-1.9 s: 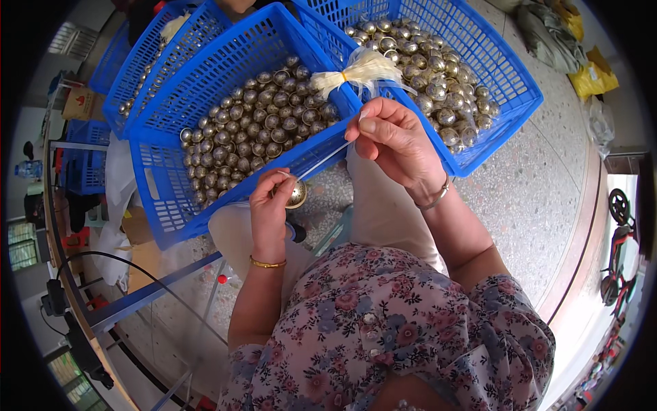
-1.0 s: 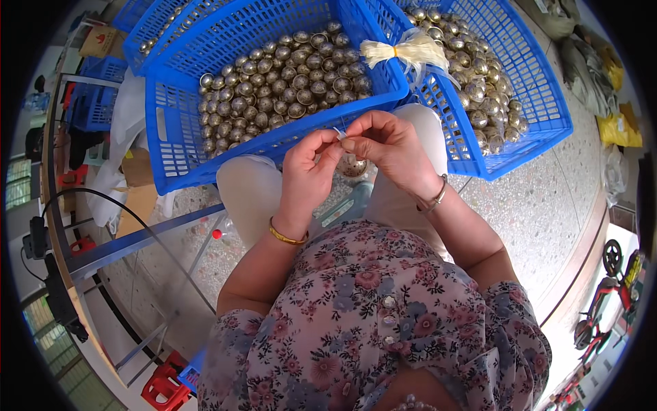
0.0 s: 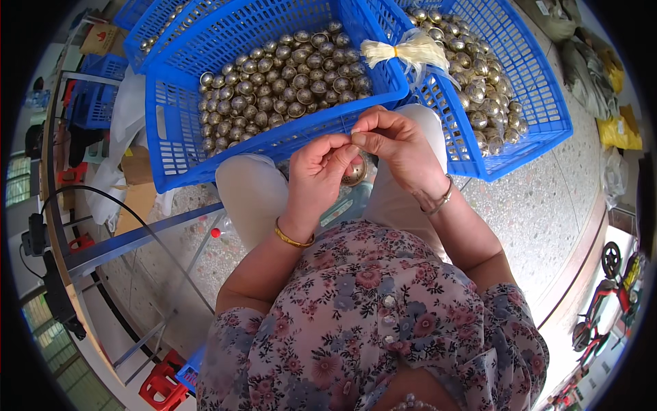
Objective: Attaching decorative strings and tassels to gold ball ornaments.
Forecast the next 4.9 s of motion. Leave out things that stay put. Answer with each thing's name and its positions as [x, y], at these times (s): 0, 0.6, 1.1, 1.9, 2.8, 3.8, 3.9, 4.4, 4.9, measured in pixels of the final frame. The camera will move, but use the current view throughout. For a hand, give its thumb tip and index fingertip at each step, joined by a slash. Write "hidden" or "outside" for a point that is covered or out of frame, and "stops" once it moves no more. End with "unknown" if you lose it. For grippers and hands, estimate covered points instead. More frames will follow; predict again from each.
gold perforated ball ornament: [352, 170] [346, 163] [349, 173] [373, 157] hidden [357, 147] stops
sheer cream ribbon string: [350, 137] [357, 141] [350, 139] [339, 138] [337, 121] [355, 121] stops
left hand: [354, 147]/[356, 146] [353, 151]/[352, 150] [341, 136]/[358, 144] [343, 133]/[341, 120] [338, 118]/[338, 113] [347, 129]/[347, 120] [350, 131]/[349, 120] [353, 136]/[345, 125] [353, 131]/[349, 127]
right hand: [357, 140]/[353, 136] [367, 145]/[360, 130] [365, 136]/[367, 132] [357, 144]/[367, 133] [349, 131]/[345, 125] [363, 129]/[357, 130] stops

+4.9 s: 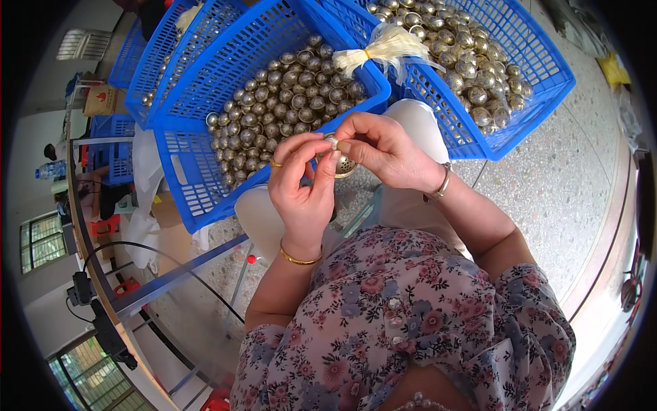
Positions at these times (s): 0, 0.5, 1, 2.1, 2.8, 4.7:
gold perforated ball ornament: [342, 160] [339, 161] [358, 158] hidden hidden hidden
sheer cream ribbon string: [334, 143] [327, 144] [333, 145] [388, 217] hidden hidden
left hand: [333, 151]/[328, 148] [318, 145]/[318, 143] [320, 144]/[321, 143] [373, 211]/[362, 207] [325, 120]/[325, 111] [397, 65]/[397, 46]
right hand: [342, 147]/[339, 148] [339, 156]/[330, 147] [353, 151]/[349, 150] [418, 228]/[422, 218] [499, 63]/[495, 53] [425, 76]/[423, 68]

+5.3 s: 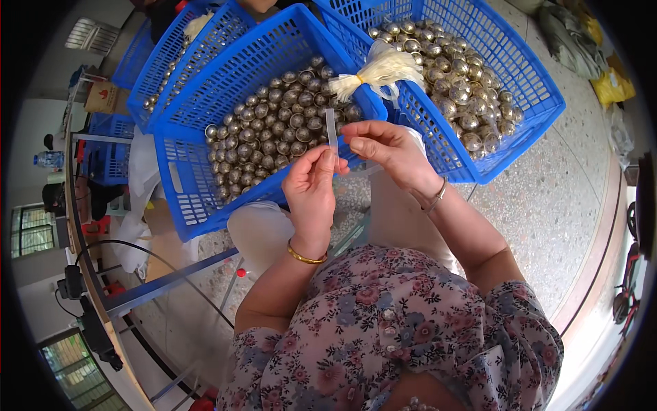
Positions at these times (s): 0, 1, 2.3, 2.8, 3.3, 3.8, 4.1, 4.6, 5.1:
sheer cream ribbon string: [333, 139] [339, 154] [323, 162] [348, 184] [294, 146] hidden hidden hidden [328, 164]
gold perforated ball ornament: hidden hidden hidden hidden hidden hidden [251, 148] [252, 129] [311, 168]
left hand: [329, 153]/[334, 148] [339, 161]/[338, 155] [316, 155]/[317, 154] [336, 171]/[333, 170] [287, 160]/[283, 149] [231, 164]/[233, 154] [246, 162]/[253, 151] [246, 127]/[250, 116] [323, 179]/[303, 144]
right hand: [355, 139]/[345, 129] [350, 159]/[347, 155] [364, 171]/[350, 144] [348, 167]/[340, 164] [305, 160]/[303, 161] [314, 178]/[309, 178] [314, 173]/[308, 172] [315, 159]/[313, 161] [336, 167]/[334, 170]

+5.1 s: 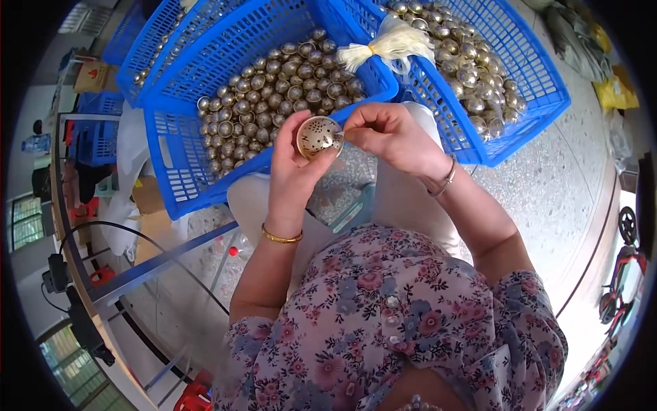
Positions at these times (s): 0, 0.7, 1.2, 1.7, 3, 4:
sheer cream ribbon string: [341, 135] [346, 166] [344, 166] [345, 166] [335, 149] [333, 139]
gold perforated ball ornament: [319, 139] [323, 156] [322, 156] hidden [314, 145] [316, 130]
left hand: [333, 150]/[311, 113] [339, 172]/[315, 133] [336, 171]/[316, 135] unknown
right hand: [349, 138]/[347, 141] [353, 166]/[350, 169] [352, 166]/[350, 169] [352, 165]/[347, 166] [339, 150]/[338, 150] [339, 143]/[338, 143]

